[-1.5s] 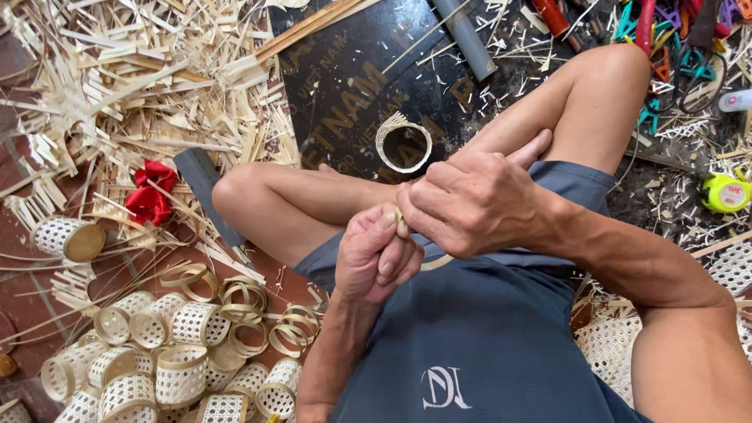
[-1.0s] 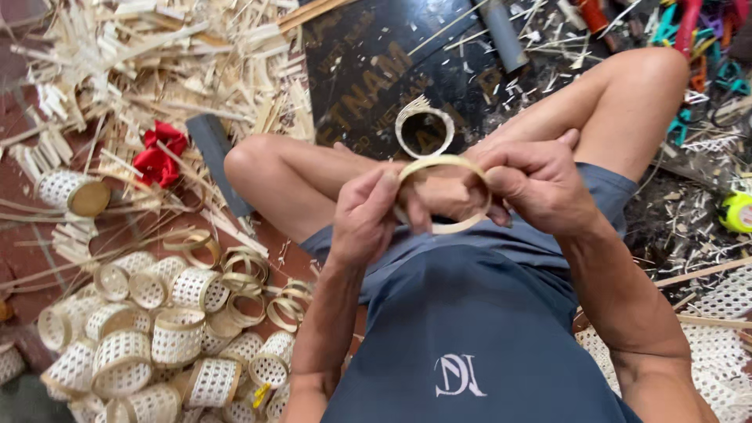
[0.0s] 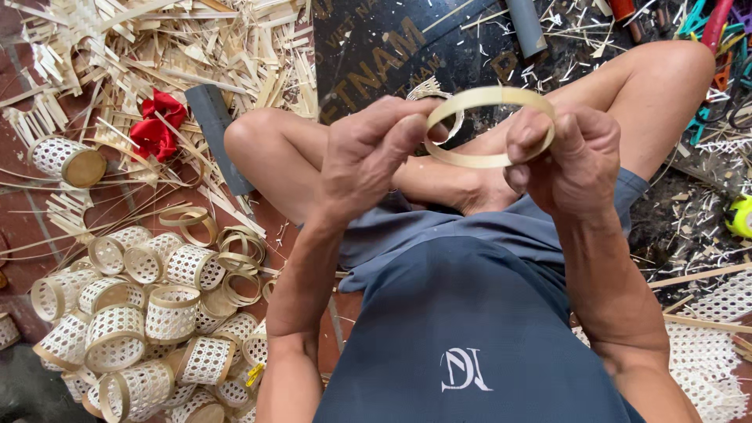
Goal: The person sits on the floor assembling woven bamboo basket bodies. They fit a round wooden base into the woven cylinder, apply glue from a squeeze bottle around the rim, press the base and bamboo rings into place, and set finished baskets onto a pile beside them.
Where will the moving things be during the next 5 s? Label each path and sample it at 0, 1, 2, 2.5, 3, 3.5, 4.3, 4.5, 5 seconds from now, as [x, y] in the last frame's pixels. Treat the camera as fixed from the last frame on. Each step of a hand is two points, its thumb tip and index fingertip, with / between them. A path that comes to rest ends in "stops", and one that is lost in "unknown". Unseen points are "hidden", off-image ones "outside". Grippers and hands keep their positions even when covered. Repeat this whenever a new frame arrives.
bamboo strip ring: [489, 127] [436, 120] [437, 86] [440, 89] [442, 89] [436, 86] [438, 89] stops
woven bamboo cylinder: [435, 112] [436, 118] [437, 90] [440, 93] [442, 93] [435, 89] [438, 95] stops
left hand: [431, 126]/[435, 111] [410, 114]/[405, 90] [425, 58]/[434, 51] [420, 71]/[424, 50] [418, 72]/[427, 31] [417, 70]/[424, 38] [425, 62]/[425, 67] stops
right hand: [571, 126]/[526, 145] [459, 106]/[457, 87] [456, 48]/[456, 52] [452, 48]/[452, 54] [439, 72]/[451, 43] [444, 53]/[444, 58] [438, 59]/[436, 54] [435, 62]/[438, 57] [425, 61]/[429, 56]

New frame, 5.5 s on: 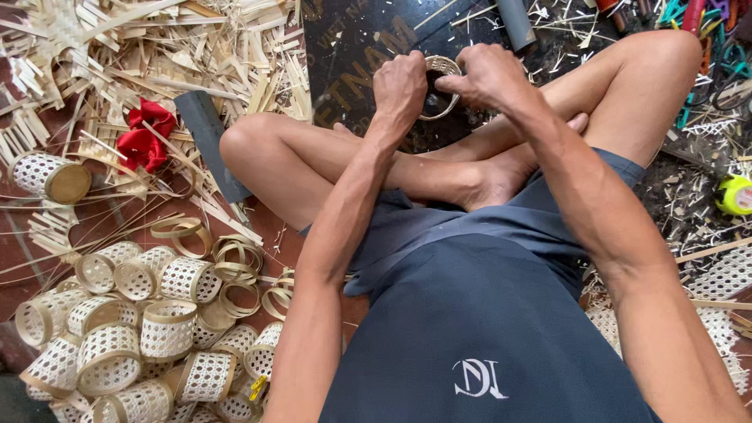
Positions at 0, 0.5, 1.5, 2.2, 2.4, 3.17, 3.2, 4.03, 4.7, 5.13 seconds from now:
bamboo strip ring: [436, 87] [439, 90] [437, 83] [413, 72] [436, 91] [515, 204] [516, 207] [490, 217] stops
left hand: [418, 54]/[417, 63] [418, 57]/[416, 65] [412, 76]/[409, 69] [408, 83]/[404, 68] [413, 110]/[404, 85] [453, 205]/[462, 192] [452, 205]/[460, 190] [477, 242]/[479, 210] [478, 247]/[484, 214] [484, 240]/[497, 211]
right hand: [442, 75]/[457, 72] [431, 121]/[443, 111] [465, 88]/[473, 63] [436, 110]/[437, 87] [436, 147]/[434, 138] [558, 170]/[542, 154] [555, 175]/[536, 162] [516, 214]/[521, 210] [512, 227]/[513, 221] [518, 226]/[514, 213]

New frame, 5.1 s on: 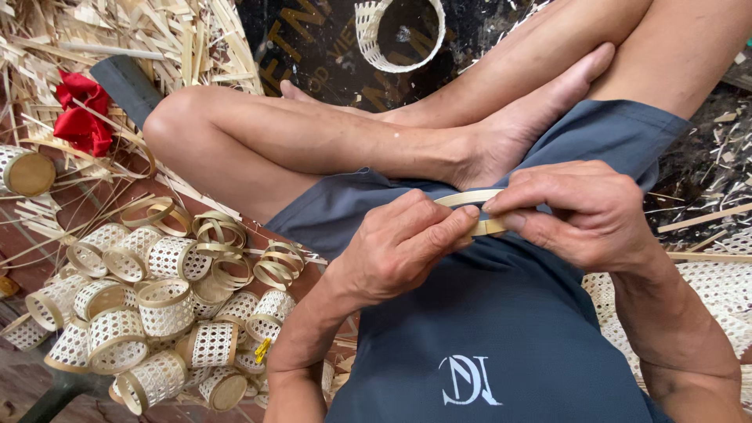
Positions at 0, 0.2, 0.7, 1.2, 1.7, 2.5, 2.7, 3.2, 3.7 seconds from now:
bamboo strip ring: [476, 213] [483, 203] [508, 180] [516, 167] [495, 131] [475, 87] [471, 107] [470, 132] [464, 147]
glue bottle with red cap: hidden hidden outside outside outside outside outside [633, 171] [649, 176]
left hand: [462, 237]/[474, 209] [461, 231]/[484, 201] [493, 218]/[491, 207] [497, 198]/[499, 190] [492, 163]/[497, 153] [477, 150]/[478, 107] [483, 171]/[483, 120] [483, 194]/[481, 150] [475, 206]/[497, 141]
right hand: [506, 218]/[500, 203] [505, 217]/[499, 195] [519, 214]/[514, 200] [548, 165]/[565, 142] outside outside [704, 139]/outside [609, 190]/[617, 126] [639, 197]/[626, 139]

